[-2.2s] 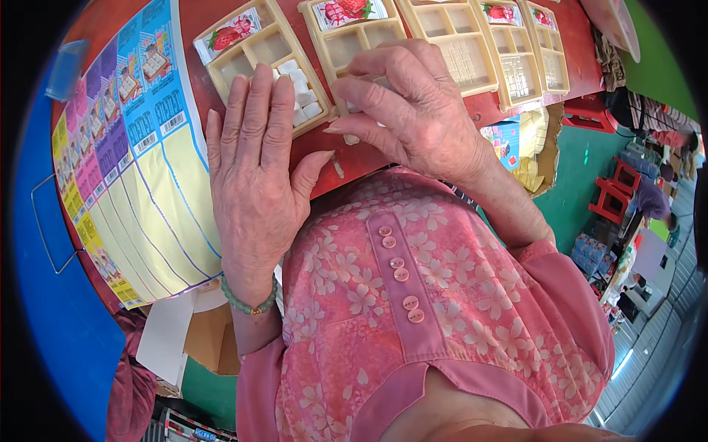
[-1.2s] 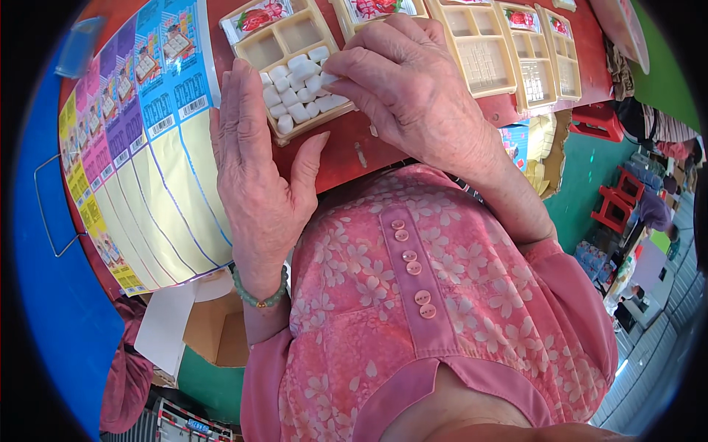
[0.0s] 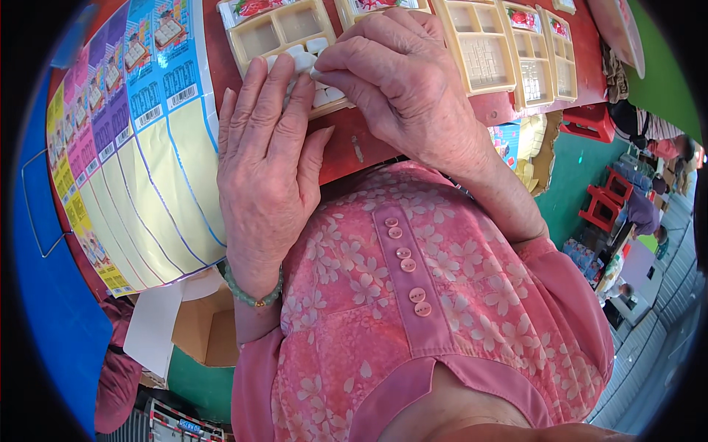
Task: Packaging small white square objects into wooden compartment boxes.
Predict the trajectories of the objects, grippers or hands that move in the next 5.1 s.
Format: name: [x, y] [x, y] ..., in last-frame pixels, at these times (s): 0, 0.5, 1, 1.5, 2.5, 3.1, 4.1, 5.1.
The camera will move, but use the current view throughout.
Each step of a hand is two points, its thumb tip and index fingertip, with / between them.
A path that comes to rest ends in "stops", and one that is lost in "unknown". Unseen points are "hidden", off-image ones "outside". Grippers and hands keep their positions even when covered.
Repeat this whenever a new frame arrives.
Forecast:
wooden compartment box with strawberry packet: [285, 44] [285, 44] [285, 44] [280, 42] [255, 30] stops
left hand: [320, 127]/[312, 77] [321, 127]/[311, 76] [313, 124]/[271, 61] [319, 118]/[265, 50] [328, 128]/[298, 47] [398, 142]/[366, 61] [389, 150]/[379, 98] [389, 118]/[365, 49]
right hand: [348, 58]/[332, 53] [331, 77]/[322, 61] [339, 108]/[318, 52] [317, 157]/[306, 57] [390, 152]/[418, 50] unknown

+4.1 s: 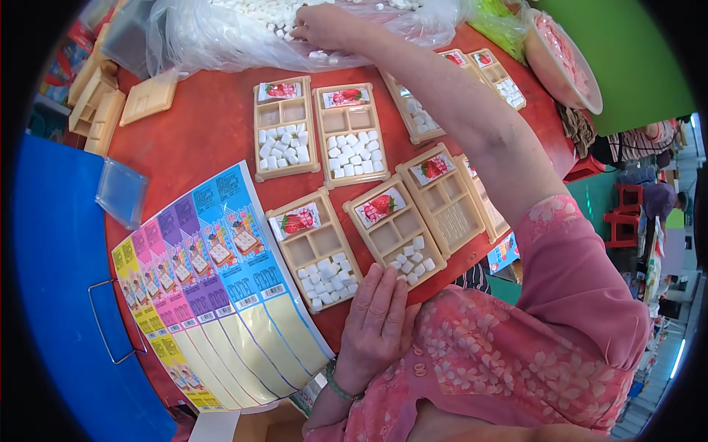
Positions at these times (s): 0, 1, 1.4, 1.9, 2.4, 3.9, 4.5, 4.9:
left hand: [414, 307]/[402, 281] [411, 290]/[389, 261] [406, 286]/[392, 257] [404, 286]/[393, 257] [402, 294]/[397, 274] [406, 296]/[402, 281] [402, 288]/[398, 262] [407, 288]/[403, 259]
right hand: [297, 33]/[310, 30] [408, 262]/[412, 247] [396, 267]/[397, 246] [413, 270]/[402, 241] [424, 242]/[416, 235] [408, 247]/[408, 240] [420, 248]/[413, 239] [426, 249]/[424, 240]

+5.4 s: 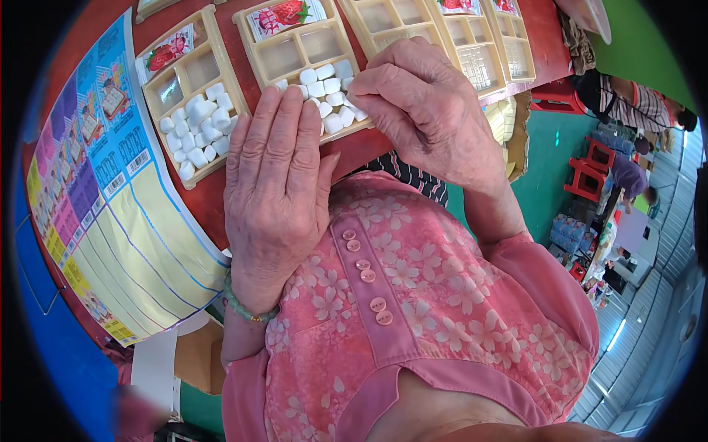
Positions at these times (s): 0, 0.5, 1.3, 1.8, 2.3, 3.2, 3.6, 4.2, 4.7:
left hand: [324, 153]/[313, 103] [317, 153]/[310, 108] [330, 174]/[325, 134] [306, 171]/[303, 143] [306, 164]/[300, 142] [317, 161]/[308, 143] [318, 160]/[309, 144] [318, 158]/[309, 130] [323, 160]/[314, 128]

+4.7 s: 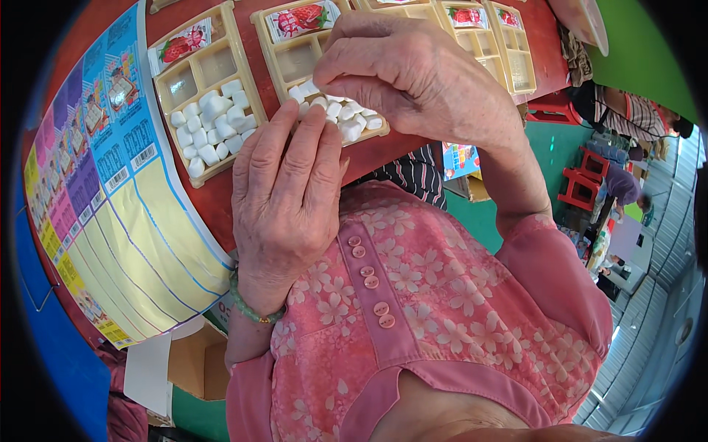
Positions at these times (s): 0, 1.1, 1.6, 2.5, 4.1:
left hand: [334, 160]/[328, 128] [331, 159]/[331, 133] [328, 162]/[332, 134] [319, 160]/[310, 125] [310, 153]/[312, 134]
right hand: [341, 88]/[344, 76] [327, 105]/[316, 90] [331, 105]/[331, 88] [370, 128]/[357, 107] [366, 146]/[343, 126]

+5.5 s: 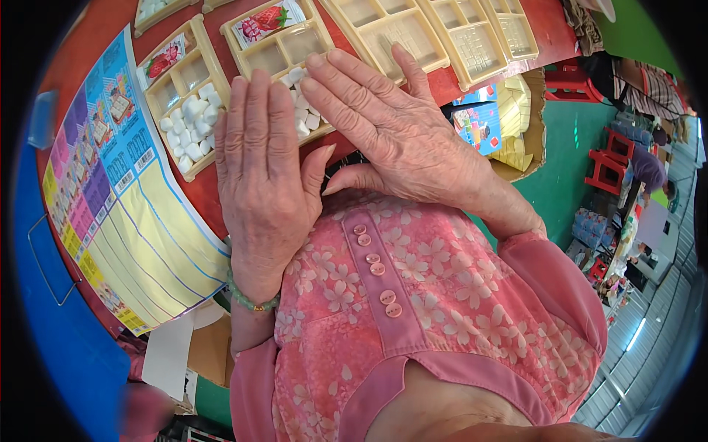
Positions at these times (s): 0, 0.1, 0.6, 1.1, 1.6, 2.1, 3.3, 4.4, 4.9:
left hand: [328, 144]/[280, 80] [326, 145]/[272, 80] [330, 158]/[269, 96] [328, 156]/[270, 98] [326, 155]/[257, 92] [329, 154]/[270, 90] [319, 149]/[278, 94] [320, 154]/[257, 92] [320, 149]/[240, 95]
right hand: [332, 189]/[305, 86] [332, 188]/[304, 86] [332, 194]/[282, 117] [335, 201]/[283, 119] [327, 199]/[293, 114] [313, 186]/[294, 108] [326, 184]/[289, 127] [315, 184]/[289, 103] [340, 217]/[289, 153]

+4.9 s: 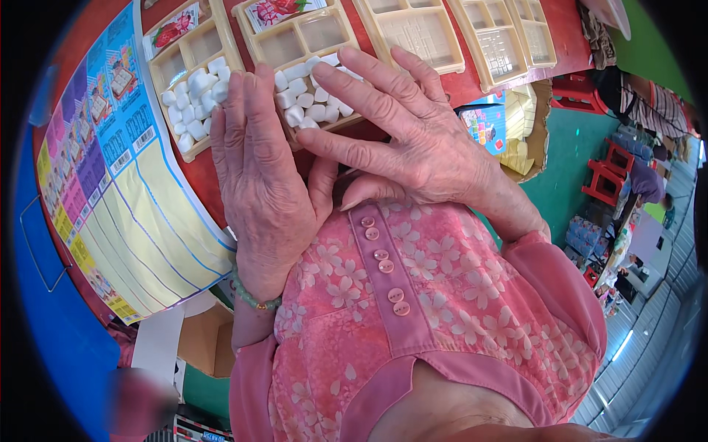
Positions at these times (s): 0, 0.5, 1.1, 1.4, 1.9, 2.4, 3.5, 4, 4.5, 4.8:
left hand: [338, 138]/[261, 72] [341, 141]/[278, 70] [335, 156]/[257, 85] [334, 155]/[263, 89] [333, 157]/[265, 85] [346, 153]/[265, 75] [381, 175]/[320, 86] unknown
right hand: [353, 211]/[305, 139] [340, 209]/[302, 116] [330, 206]/[291, 105] unknown

